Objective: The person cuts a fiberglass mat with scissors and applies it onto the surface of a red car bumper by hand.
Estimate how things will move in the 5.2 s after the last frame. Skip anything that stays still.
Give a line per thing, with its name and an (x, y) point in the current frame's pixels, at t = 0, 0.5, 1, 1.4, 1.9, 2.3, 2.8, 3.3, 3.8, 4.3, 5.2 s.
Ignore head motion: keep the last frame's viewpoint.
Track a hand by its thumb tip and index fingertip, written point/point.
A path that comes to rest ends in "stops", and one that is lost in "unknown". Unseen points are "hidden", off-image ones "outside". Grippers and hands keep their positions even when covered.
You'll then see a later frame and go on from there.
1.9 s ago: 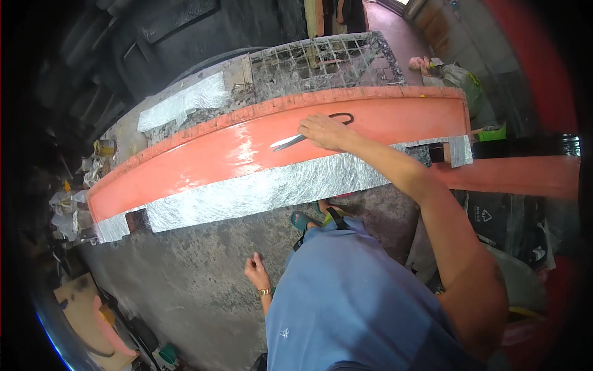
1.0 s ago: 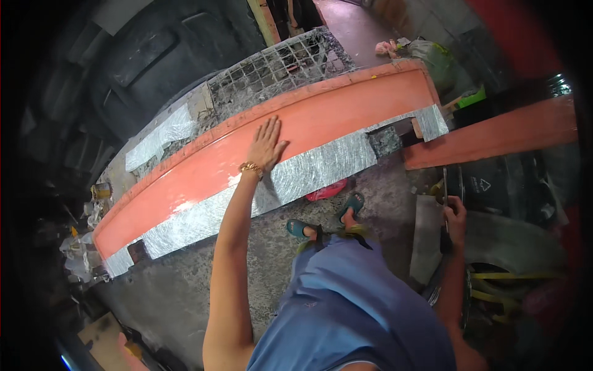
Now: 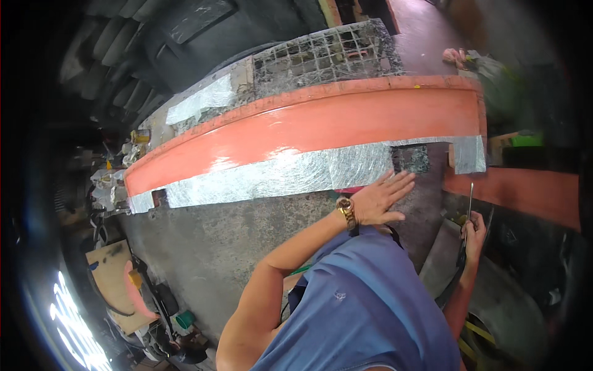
black-handled scissors: (468, 221) (454, 233) (451, 232) (449, 233) (448, 235) (447, 232) (444, 235) (445, 235) (445, 240) (447, 234) (435, 248)
left hand: (402, 218)/(412, 184) (337, 161)/(345, 139) (321, 190)/(323, 164) (337, 177)/(338, 155) (340, 197)/(340, 169) (346, 200)/(349, 171) (338, 148)/(320, 111) (353, 150)/(351, 123) (349, 176)/(343, 147) (314, 175)/(303, 145) (382, 164)/(379, 131)
right hand: (468, 223)/(468, 214) (455, 234)/(455, 228) (451, 232)/(451, 226) (448, 234)/(450, 228) (447, 235)/(447, 229) (447, 233)/(447, 228) (443, 236)/(444, 230) (444, 235)/(446, 228) (444, 241)/(445, 235) (448, 234)/(447, 228) (434, 248)/(436, 242)

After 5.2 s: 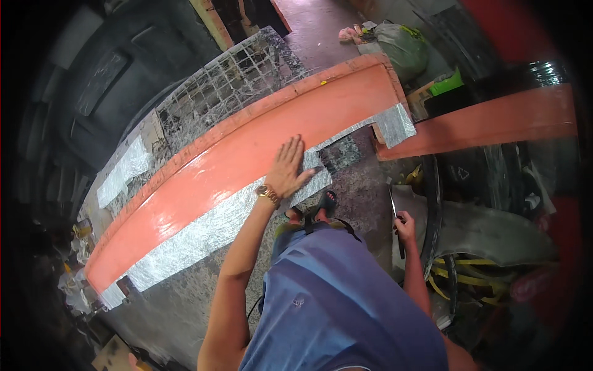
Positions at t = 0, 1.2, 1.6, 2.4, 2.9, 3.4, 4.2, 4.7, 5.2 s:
left hand: (314, 171)/(299, 141) (309, 161)/(299, 144) (327, 156)/(311, 128) (324, 147)/(301, 128) (315, 149)/(302, 128) (309, 164)/(308, 143) (303, 158)/(308, 145) (308, 160)/(312, 146) (298, 163)/(296, 140)

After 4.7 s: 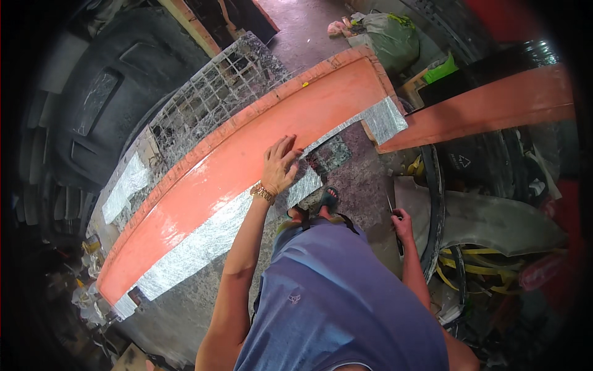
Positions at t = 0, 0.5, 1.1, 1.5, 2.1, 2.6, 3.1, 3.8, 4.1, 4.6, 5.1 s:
black-handled scissors: (394, 215) (396, 215) (394, 213) (390, 224) (391, 222) (411, 207) (415, 211) (417, 203) (415, 202) (417, 202) (419, 197)
left hand: (297, 164)/(300, 149) (287, 168)/(283, 146) (297, 186)/(289, 156) (310, 203)/(307, 174) (225, 169)/(201, 170) (345, 113)/(327, 92) (380, 118)/(371, 99) (380, 127)/(371, 104) (388, 137)/(379, 113) (397, 156)/(390, 133) (393, 124)/(377, 102)
right hand: (392, 216)/(392, 212) (394, 214)/(394, 209) (392, 214)/(392, 209) (387, 223)/(387, 219) (388, 221)/(387, 217) (409, 205)/(408, 203) (415, 207)/(413, 205) (417, 199)/(415, 197) (415, 200)/(413, 197) (416, 199)/(415, 197) (418, 194)/(416, 192)

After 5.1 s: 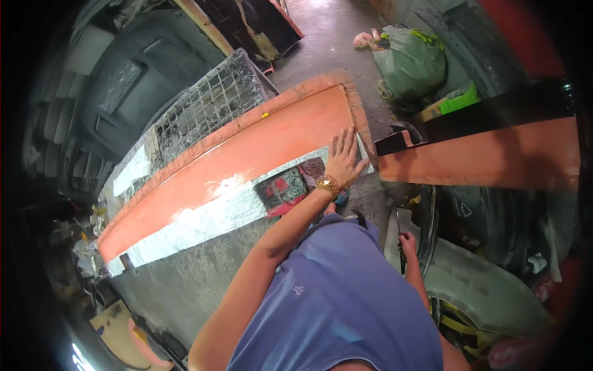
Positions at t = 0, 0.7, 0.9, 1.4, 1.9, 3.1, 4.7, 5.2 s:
black-handled scissors: (400, 239) (402, 227) (400, 227) (400, 228) (398, 230) (404, 227) (405, 225) (404, 240)
left hand: (367, 162)/(354, 135) (298, 196)/(293, 169) (305, 201)/(301, 173) (300, 182)/(293, 159) (320, 202)/(324, 183) (188, 186)/(175, 186) (278, 169)/(262, 148) (369, 130)/(367, 122)
right hand: (399, 236)/(399, 233) (400, 222)/(399, 220) (397, 224)/(397, 222) (399, 225)/(398, 223) (396, 225)/(395, 224) (405, 222)/(404, 221) (403, 221)/(403, 220) (403, 235)/(402, 235)

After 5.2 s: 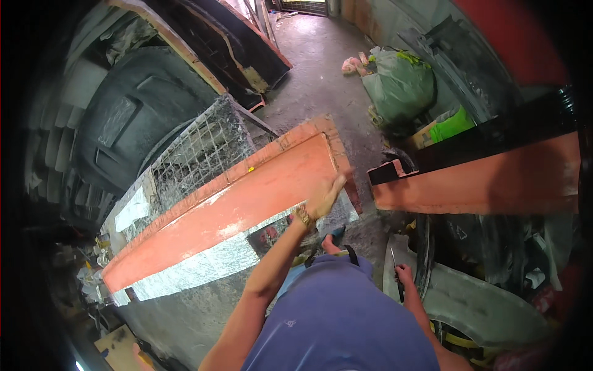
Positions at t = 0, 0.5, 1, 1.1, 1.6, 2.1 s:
black-handled scissors: (397, 271) (390, 244) (303, 287) (281, 295) (177, 321) (195, 352)
left hand: (348, 183)/(349, 170) (287, 269)/(287, 271) (225, 311)/(231, 310) (213, 307)/(217, 306) (176, 332)/(178, 319) (183, 353)/(189, 347)
right hand: (396, 267)/(395, 266) (384, 248)/(385, 250) (354, 258)/(358, 256) (350, 260)/(353, 257) (179, 324)/(175, 317) (157, 269)/(147, 254)

